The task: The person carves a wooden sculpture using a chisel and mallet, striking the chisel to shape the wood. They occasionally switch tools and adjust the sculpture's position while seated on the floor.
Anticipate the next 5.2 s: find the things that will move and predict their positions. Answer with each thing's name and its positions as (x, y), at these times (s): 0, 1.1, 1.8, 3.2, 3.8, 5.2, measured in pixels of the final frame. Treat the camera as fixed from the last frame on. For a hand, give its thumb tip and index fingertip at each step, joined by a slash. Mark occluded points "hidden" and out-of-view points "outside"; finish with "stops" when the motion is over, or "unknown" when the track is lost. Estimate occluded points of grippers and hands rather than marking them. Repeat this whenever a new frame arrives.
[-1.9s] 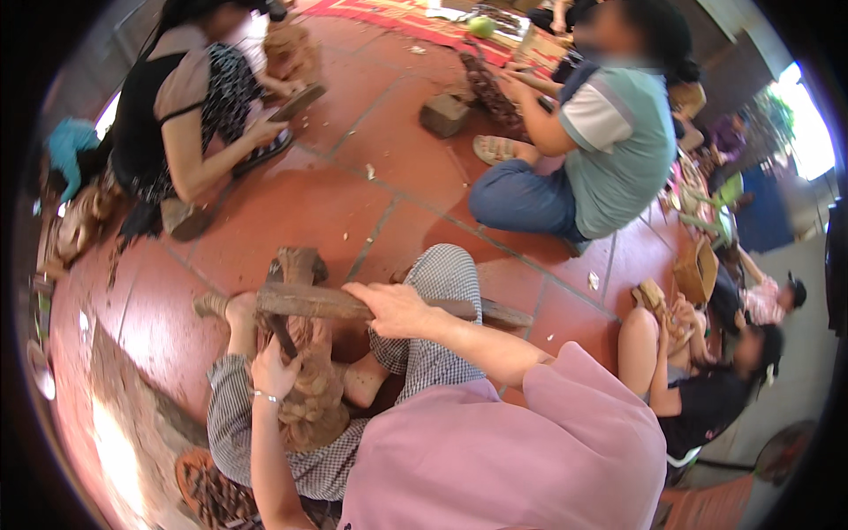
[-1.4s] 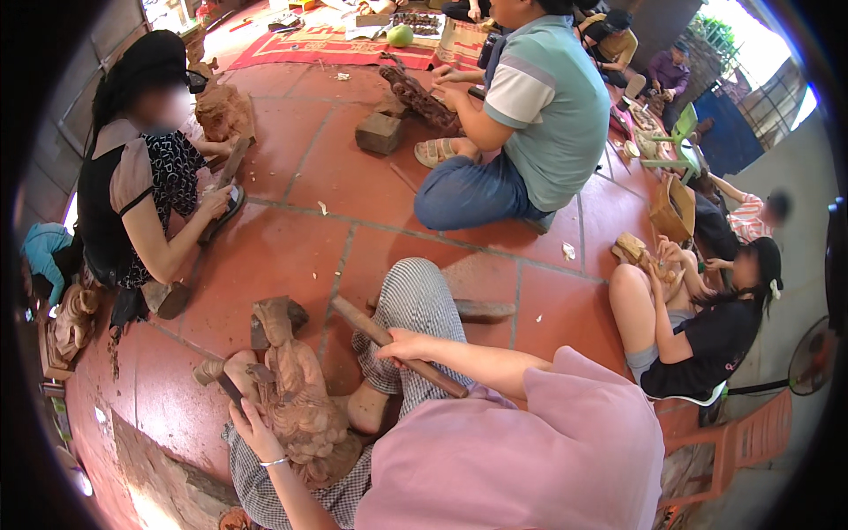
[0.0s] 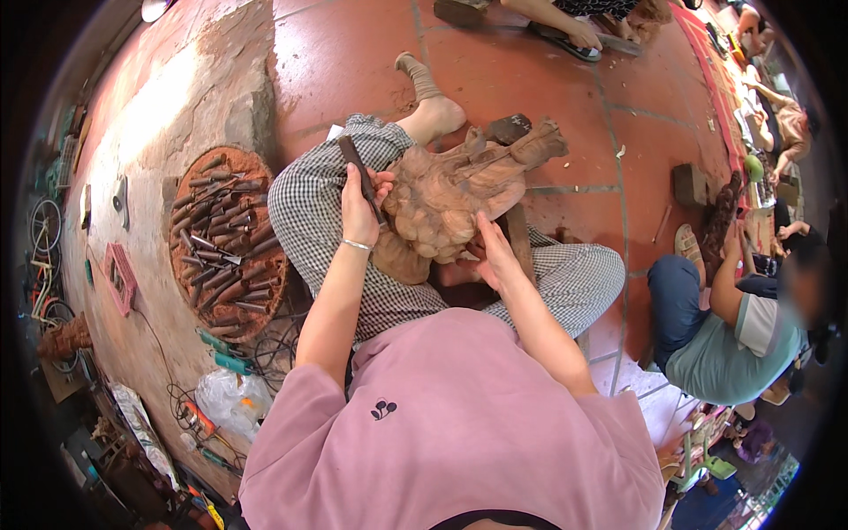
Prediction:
carved wooden statue: (453, 192) (449, 193) (452, 196) (429, 199) (424, 207) (370, 202)
wooden bar mallet: (519, 245) (519, 245) (519, 245) hidden hidden (541, 266)
dark-handled chisel: (362, 179) (383, 159) (380, 173) (329, 197) (524, 279) (430, 213)
left hand: (347, 164)/(373, 176) (373, 138)/(395, 154) (373, 163)/(394, 181) (316, 193)/(348, 190) (529, 289)/(524, 264) (435, 218)/(418, 212)
right hand: (480, 213)/(473, 213) (487, 194)/(472, 199) (512, 183)/(475, 187) (445, 246)/(449, 239) (541, 244)/(550, 229) (529, 281)/(551, 246)

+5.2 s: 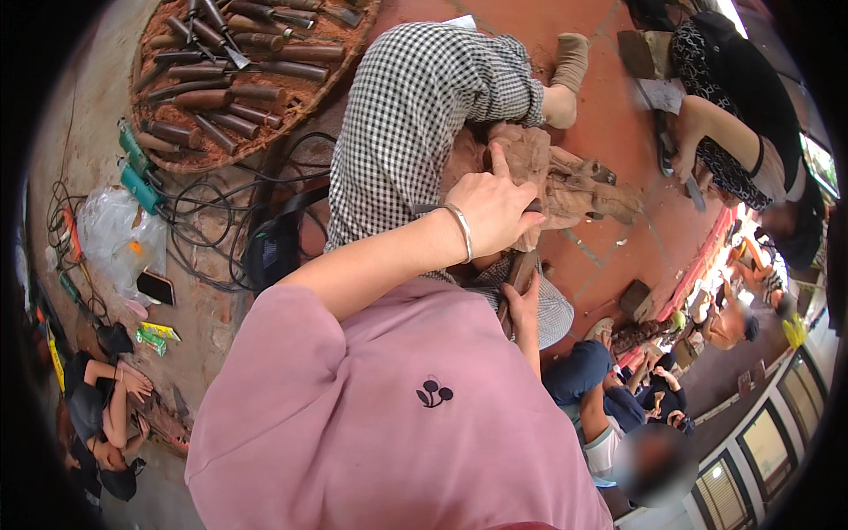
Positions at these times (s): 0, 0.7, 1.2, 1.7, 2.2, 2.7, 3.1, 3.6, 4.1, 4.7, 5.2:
carved wooden statue: (537, 172) (521, 166) stops
wooden bar mallet: (519, 281) (556, 288) (614, 286) (615, 245) (605, 237) (622, 246) (616, 214) (614, 213) (611, 211) (628, 245) (609, 235)
dark-handled chisel: (533, 205) (559, 183) (551, 173) (549, 170) (550, 166) (554, 165) (554, 159) (554, 157) (547, 150) (561, 168) (554, 165)
left hand: (536, 217)/(518, 191) (621, 233)/(586, 217) (623, 181)/(590, 197) (614, 175)/(589, 190) (606, 167)/(582, 183) (616, 162)/(587, 183) (615, 139)/(585, 166) (612, 140)/(584, 166) (600, 127)/(575, 159) (615, 175)/(588, 189) (603, 159)/(575, 179)
right hand: (503, 286)/(533, 269) (538, 313)/(542, 298) (578, 291)/(596, 282) (580, 252)/(599, 247) (574, 253)/(593, 246) (583, 244)/(599, 240) (584, 234)/(608, 221) (580, 234)/(605, 222) (582, 235)/(604, 223) (585, 245)/(604, 240) (572, 248)/(598, 240)

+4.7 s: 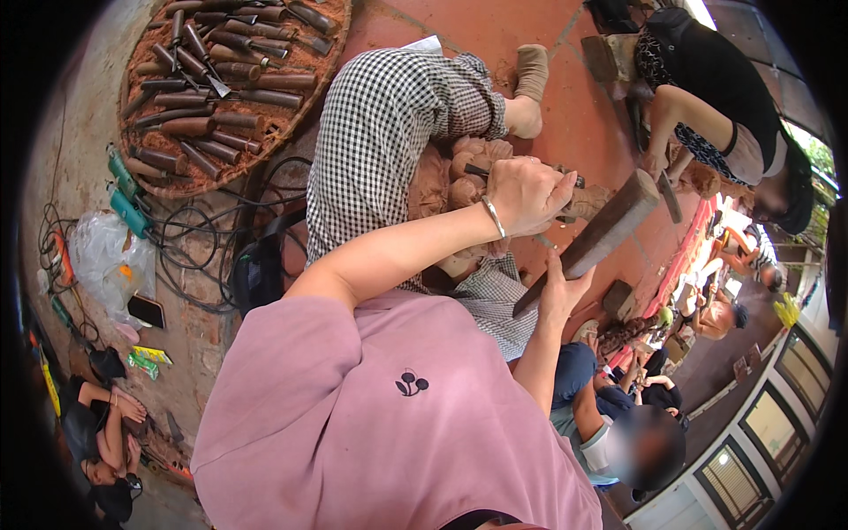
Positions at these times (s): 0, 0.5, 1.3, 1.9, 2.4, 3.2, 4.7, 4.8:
wooden bar mallet: (594, 242) (574, 235) (587, 240) (583, 246) (569, 229) (586, 228) (543, 244) (543, 244)
dark-handled chisel: (523, 176) (516, 174) (509, 169) (516, 172) (508, 168) (500, 161) (492, 226) (489, 231)
left hand: (574, 177)/(551, 193) (562, 163)/(538, 185) (552, 151)/(530, 178) (560, 159)/(536, 184) (548, 139)/(532, 170) (528, 127)/(528, 152) (554, 277)/(530, 250) (544, 282)/(525, 252)
right hand: (555, 249)/(573, 242) (543, 252)/(568, 243) (542, 247)/(567, 238) (544, 250)/(565, 244) (542, 250)/(570, 239) (550, 249)/(578, 234) (516, 250)/(529, 242) (515, 250)/(527, 243)

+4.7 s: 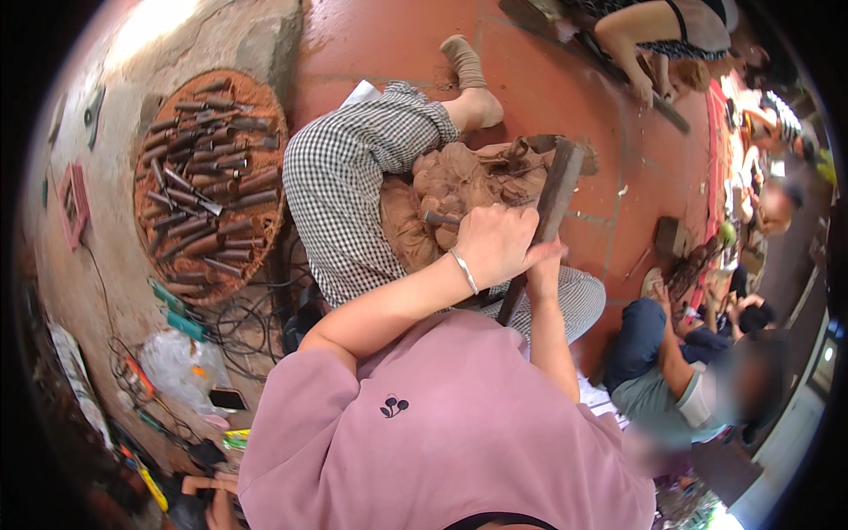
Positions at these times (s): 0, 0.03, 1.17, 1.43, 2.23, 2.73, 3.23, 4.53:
wooden bar mallet: (547, 219) (548, 219) (530, 226) (531, 227) (535, 229) (540, 229) (528, 275) (513, 255)
dark-handled chisel: (470, 228) (471, 233) (418, 160) (404, 147) (415, 174) (416, 156) (418, 145) hidden
left hand: (553, 250)/(518, 234) (547, 259)/(515, 237) (448, 156)/(436, 171) (386, 108)/(403, 125) (433, 173)/(419, 164) (416, 143)/(416, 143) (420, 127)/(419, 125) (202, 175)/(182, 157)
right hand: (522, 236)/(534, 223) (521, 237)/(533, 224) (511, 235)/(520, 228) (511, 235)/(520, 229) (515, 237)/(523, 230) (519, 239)/(528, 233) (537, 254)/(533, 256) (516, 233)/(514, 233)

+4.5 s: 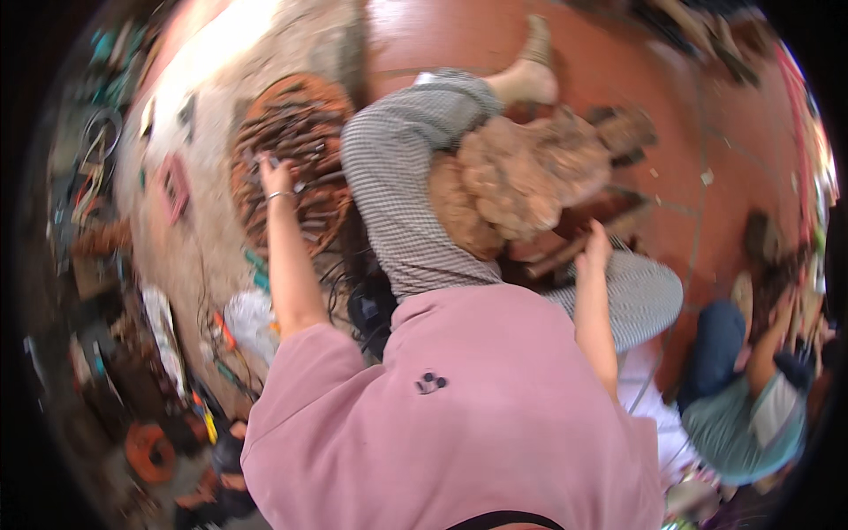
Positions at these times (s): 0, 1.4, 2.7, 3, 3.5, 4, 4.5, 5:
carved wooden statue: (537, 172) (544, 180) (547, 185) (545, 183) (528, 169) (534, 173) (546, 192) (548, 201)
wooden bar mallet: (587, 241) (620, 245) (548, 244) (546, 242) (551, 256) (554, 248) (588, 256) (620, 307)
left hand: (284, 165)/(265, 152) (509, 192)/(504, 149) (523, 198)/(511, 167) (507, 171)/(507, 147) (477, 118)/(475, 122) (484, 125)/(479, 132) (507, 192)/(486, 175) (511, 227)/(494, 178)
right hand: (589, 217)/(588, 218) (635, 228)/(632, 226) (553, 224)/(549, 225) (552, 222)/(547, 225) (554, 238)/(549, 235) (552, 234)/(548, 227) (590, 244)/(589, 238) (633, 291)/(628, 281)

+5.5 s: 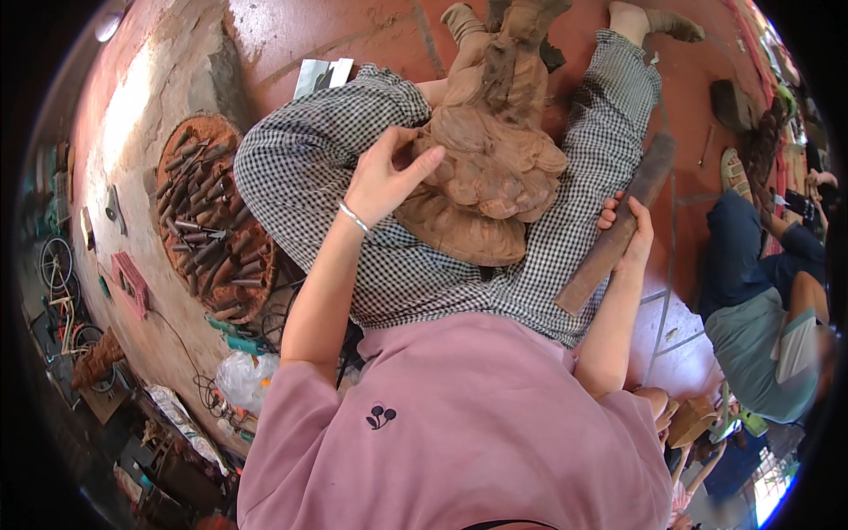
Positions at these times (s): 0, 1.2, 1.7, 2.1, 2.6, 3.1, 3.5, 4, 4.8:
wooden bar mallet: (617, 225) (627, 232) (634, 228) (640, 223) (639, 220) (636, 219) (629, 229) (610, 209) (610, 204)
dark-handled narrow chisel: hidden hidden hidden hidden hidden (240, 246) (252, 127) (320, 82) (337, 74)
left hand: (440, 156)/(416, 137) (433, 167)/(429, 135) (226, 84)/(229, 82) (194, 219)/(194, 227) (217, 229)/(214, 238) (216, 238)/(224, 245) (260, 125)/(265, 111) (329, 80)/(334, 68) (349, 70)/(346, 62)
right hand: (632, 199)/(619, 194) (645, 204)/(627, 197) (651, 196)/(629, 190) (653, 193)/(633, 188) (652, 190)/(633, 185) (652, 191)/(632, 186) (646, 193)/(625, 189) (622, 186)/(604, 185) (617, 184)/(600, 183)

